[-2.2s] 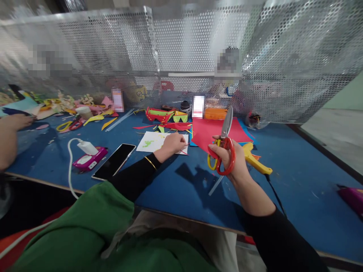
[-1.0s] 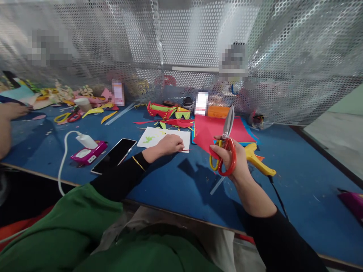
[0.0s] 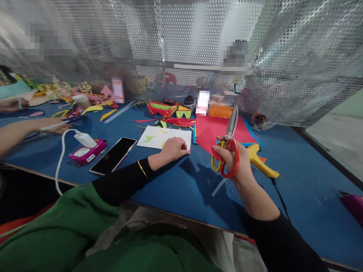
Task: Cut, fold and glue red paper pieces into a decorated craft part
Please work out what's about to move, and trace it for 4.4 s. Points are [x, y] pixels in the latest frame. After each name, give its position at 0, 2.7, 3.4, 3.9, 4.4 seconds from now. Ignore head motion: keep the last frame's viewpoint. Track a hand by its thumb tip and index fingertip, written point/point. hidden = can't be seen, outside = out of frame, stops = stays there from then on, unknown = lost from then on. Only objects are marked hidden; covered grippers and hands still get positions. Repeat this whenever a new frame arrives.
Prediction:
red and yellow handled scissors: [228, 143] [209, 129] [212, 133] stops
folded red paper piece: [188, 153] [184, 144] [192, 145] stops
left hand: [190, 151]/[185, 152] [179, 140]/[182, 141] [184, 143]/[184, 139] [186, 144]/[182, 143] [183, 153]/[186, 152]
right hand: [212, 146]/[217, 140] [195, 128]/[195, 137] [191, 145]/[195, 155] [191, 146]/[193, 154] [191, 139]/[192, 153]

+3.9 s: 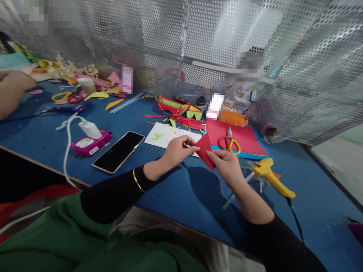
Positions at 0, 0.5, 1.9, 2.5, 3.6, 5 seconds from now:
folded red paper piece: [205, 150] [205, 151] [197, 152] [194, 169] [200, 170] [208, 158]
left hand: [199, 148]/[195, 147] [196, 157]/[199, 156] [192, 145]/[192, 144] [187, 159]/[192, 159] [190, 173]/[188, 176] [214, 158]/[214, 151]
right hand: [206, 151]/[205, 160] [209, 144]/[205, 158] [210, 153]/[211, 146] [199, 178]/[195, 176] [204, 174]/[206, 180] [215, 154]/[216, 159]

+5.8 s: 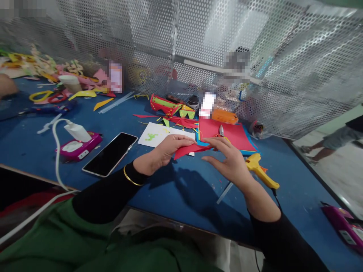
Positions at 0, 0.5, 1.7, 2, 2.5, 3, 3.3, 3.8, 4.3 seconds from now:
red and yellow handled scissors: [222, 134] [222, 134] [235, 130] [215, 153] [208, 156] stops
folded red paper piece: [188, 150] [191, 136] [180, 133] [176, 129] stops
left hand: [194, 144]/[196, 144] [199, 152]/[198, 150] [192, 142]/[190, 142] [188, 137]/[188, 138] stops
right hand: [205, 154]/[201, 141] [196, 149]/[199, 154] [223, 132]/[229, 126] [207, 162]/[210, 148] [201, 167]/[204, 152] [203, 166]/[204, 153] [203, 166]/[203, 155] [204, 166]/[204, 160] [202, 165]/[204, 160]

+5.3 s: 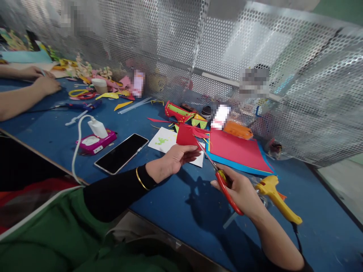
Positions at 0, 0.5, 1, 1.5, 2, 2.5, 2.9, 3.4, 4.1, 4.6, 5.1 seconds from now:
red and yellow handled scissors: [218, 174] [218, 173] [219, 174] [219, 173] [225, 168] [224, 169] [232, 167] [224, 168] [228, 169] [229, 173] [228, 175]
folded red paper piece: [186, 137] [189, 141] [191, 142] [193, 143] [190, 141] [204, 156] [204, 156] [202, 154] [201, 159] [191, 142] [191, 142]
left hand: [197, 147]/[197, 147] [200, 153]/[201, 153] [201, 154]/[202, 154] [203, 154]/[202, 155] [202, 152]/[201, 151] [212, 173]/[210, 171] [213, 174]/[209, 171] [214, 170]/[209, 167] [208, 165]/[206, 165] [199, 145]/[198, 147] [199, 147]/[199, 149]
right hand: [211, 180]/[211, 167] [210, 180]/[210, 168] [210, 179]/[210, 171] [210, 177]/[212, 174] [214, 175]/[216, 165] [212, 172]/[212, 164] [218, 168]/[219, 161] [209, 171]/[213, 164] [215, 172]/[218, 165] [217, 183]/[218, 170] [217, 182]/[218, 171]

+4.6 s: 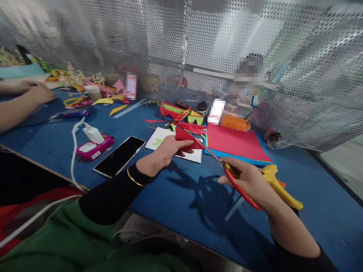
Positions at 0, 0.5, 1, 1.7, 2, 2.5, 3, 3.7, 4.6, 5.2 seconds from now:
red and yellow handled scissors: [225, 166] [225, 168] [220, 166] [220, 167] [220, 166] [232, 157] [223, 141] [227, 148] stops
folded red paper piece: [186, 139] [186, 139] [190, 146] [191, 147] [191, 147] [190, 144] [189, 142] [185, 139] [184, 139] [197, 157]
left hand: [194, 141]/[194, 143] [195, 143]/[195, 145] [199, 150]/[199, 151] [199, 151]/[198, 151] [199, 151]/[199, 153] [195, 144]/[194, 147] [192, 141]/[191, 142] [187, 138]/[188, 140] [185, 137]/[187, 139] [190, 138]/[202, 155]
right hand: [215, 177]/[216, 164] [215, 176]/[216, 166] [210, 174]/[212, 164] [211, 172]/[214, 169] [211, 171]/[217, 172] [222, 159]/[225, 156] [223, 142]/[227, 141] [190, 148]/[192, 142] unknown

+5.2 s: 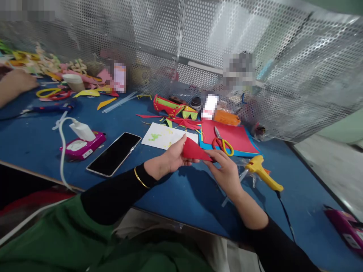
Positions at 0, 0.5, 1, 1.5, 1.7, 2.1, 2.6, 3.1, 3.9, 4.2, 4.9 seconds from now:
folded red paper piece: [195, 151] [196, 155] [196, 163] [193, 173] [193, 174] [190, 174] stops
left hand: [187, 133]/[199, 149] [198, 152]/[199, 155] [197, 148]/[198, 147] [181, 193]/[186, 177] [178, 190]/[182, 174] [182, 180]/[182, 178] [180, 180]/[180, 182] [180, 179]/[179, 180] [179, 176]/[177, 180] stops
right hand: [206, 159]/[202, 152] [205, 165]/[203, 165] [208, 172]/[200, 173] [195, 185]/[194, 181] [198, 186]/[196, 182] [192, 185]/[189, 186] [194, 183]/[194, 185] [196, 180]/[196, 187] stops

